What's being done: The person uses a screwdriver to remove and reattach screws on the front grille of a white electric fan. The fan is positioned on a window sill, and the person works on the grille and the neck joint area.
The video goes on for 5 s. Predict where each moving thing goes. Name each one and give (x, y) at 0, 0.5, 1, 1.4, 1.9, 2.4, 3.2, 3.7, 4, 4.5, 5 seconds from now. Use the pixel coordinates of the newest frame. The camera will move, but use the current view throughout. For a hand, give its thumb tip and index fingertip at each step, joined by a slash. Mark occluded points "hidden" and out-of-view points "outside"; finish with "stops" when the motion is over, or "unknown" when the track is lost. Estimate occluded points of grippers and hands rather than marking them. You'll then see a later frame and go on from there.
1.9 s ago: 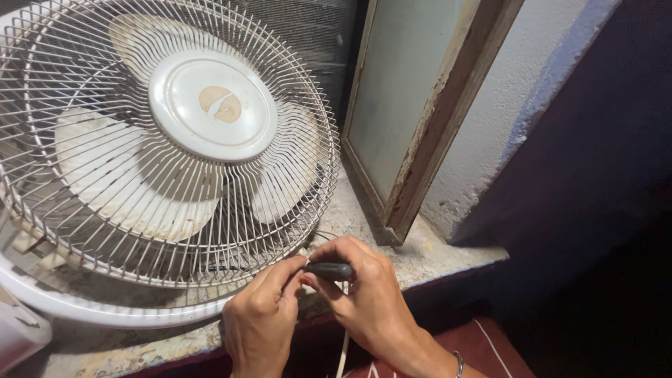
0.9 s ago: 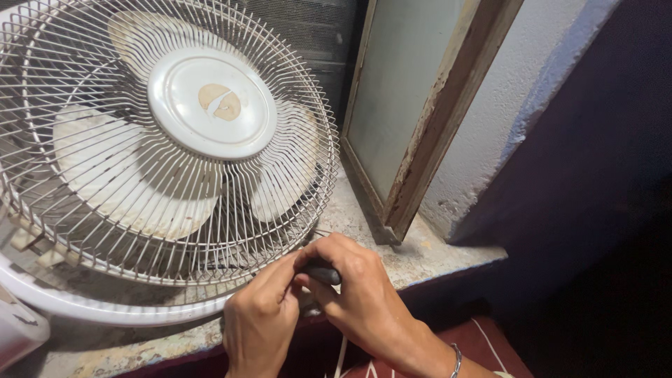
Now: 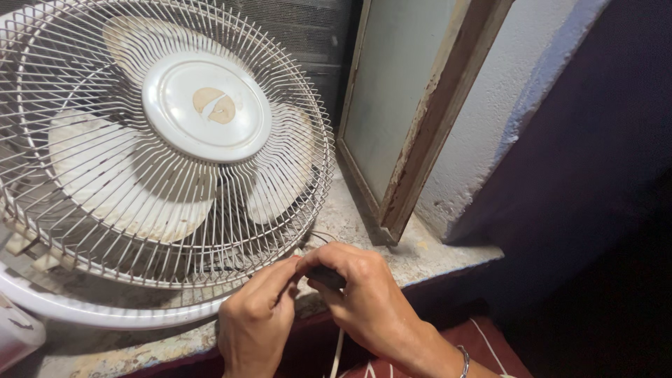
black-handled screwdriver: (324, 276) (320, 279) (318, 277) (318, 274) (322, 277) (322, 273) (324, 276) (324, 274) (321, 262) (319, 262) (323, 257)
right hand: (309, 284)/(305, 265) (309, 288)/(302, 269) (304, 289)/(306, 263) (307, 283)/(299, 262) (303, 285)/(300, 259) (309, 285)/(301, 257) (310, 286)/(302, 253) (307, 283)/(305, 251) (309, 278)/(315, 252) (309, 276)/(311, 252) (316, 268)/(317, 249)

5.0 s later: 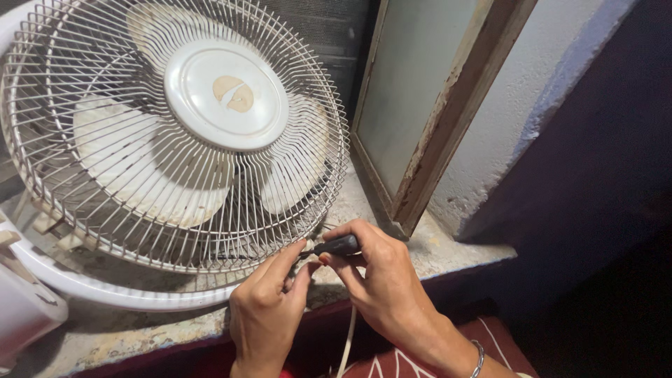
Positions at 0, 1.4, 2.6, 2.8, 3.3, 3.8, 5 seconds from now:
black-handled screwdriver: (335, 247) (331, 246) (329, 244) (323, 244) (327, 244) (329, 248) (319, 240)
left hand: (309, 269)/(301, 239) (301, 263)/(303, 245) (302, 264)/(302, 241) (299, 272)/(303, 242) (300, 265)/(304, 240) (304, 262)/(303, 244) (293, 273)/(298, 244)
right hand: (328, 257)/(329, 239) (319, 260)/(324, 239) (323, 258)/(329, 233) (322, 262)/(319, 233) (322, 260)/(321, 228) (315, 260)/(320, 236) (307, 254)/(314, 241)

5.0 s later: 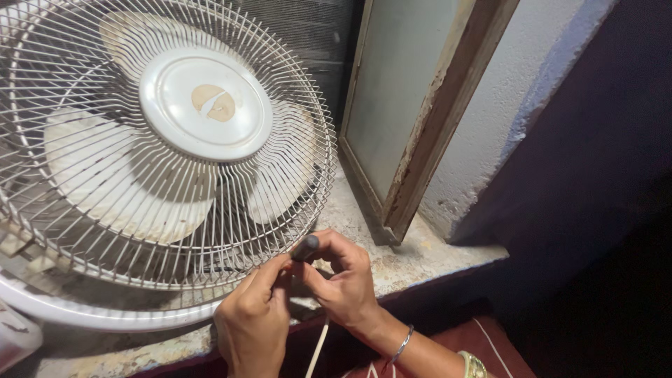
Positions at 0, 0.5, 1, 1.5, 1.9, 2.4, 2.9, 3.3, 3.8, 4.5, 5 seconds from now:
black-handled screwdriver: (304, 249) (312, 250) (308, 250) (313, 254) (315, 250) (317, 252) (313, 262) (312, 265) (313, 253) (316, 255) (306, 255)
left hand: (279, 283)/(284, 253) (286, 277)/(284, 255) (286, 273)/(284, 255) (288, 271)/(284, 253) (286, 273)/(286, 252) (285, 274)/(287, 253) (280, 277)/(285, 262) (277, 272)/(286, 261) (275, 272)/(288, 261) (271, 277)/(286, 264) (275, 270)/(284, 263)
right hand: (293, 264)/(300, 251) (299, 271)/(301, 249) (307, 265)/(300, 249) (305, 271)/(303, 250) (308, 264)/(301, 243) (301, 267)/(299, 240) (312, 274)/(301, 249) (308, 274)/(299, 251) (306, 268)/(302, 242) (301, 268)/(296, 242) (306, 269)/(294, 242)

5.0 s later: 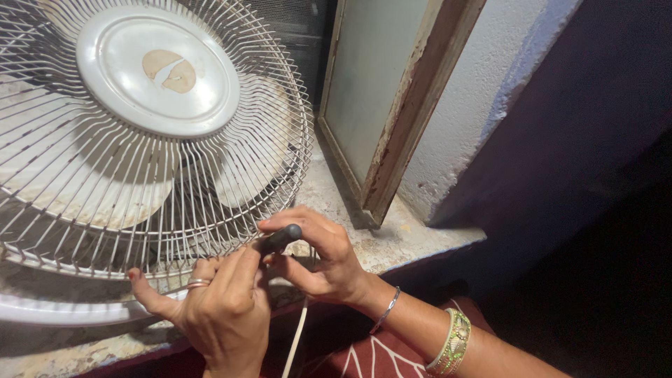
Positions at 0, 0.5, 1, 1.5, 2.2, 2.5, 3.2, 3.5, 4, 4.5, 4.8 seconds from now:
black-handled screwdriver: (279, 239) (285, 234) (285, 240) (275, 237) (282, 238) (288, 245) (290, 242) (289, 240) (293, 240) (288, 246) (287, 239)
left hand: (247, 256)/(257, 248) (249, 258)/(258, 248) (255, 260)/(260, 259) (266, 252)/(257, 266) (251, 258)/(256, 260) (242, 268)/(255, 252) (247, 266)/(259, 246) (250, 261)/(259, 245) (251, 265)/(259, 244) (250, 265)/(256, 248) (245, 266)/(258, 240)

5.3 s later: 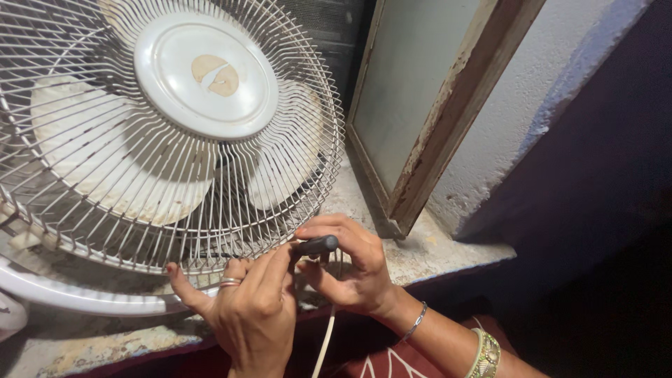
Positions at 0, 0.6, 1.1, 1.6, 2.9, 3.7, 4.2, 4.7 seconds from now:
left hand: (284, 260)/(286, 245) (280, 260)/(285, 261) (278, 262)/(287, 246) (274, 264)/(290, 244) (279, 256)/(284, 247) (274, 265)/(292, 243) stops

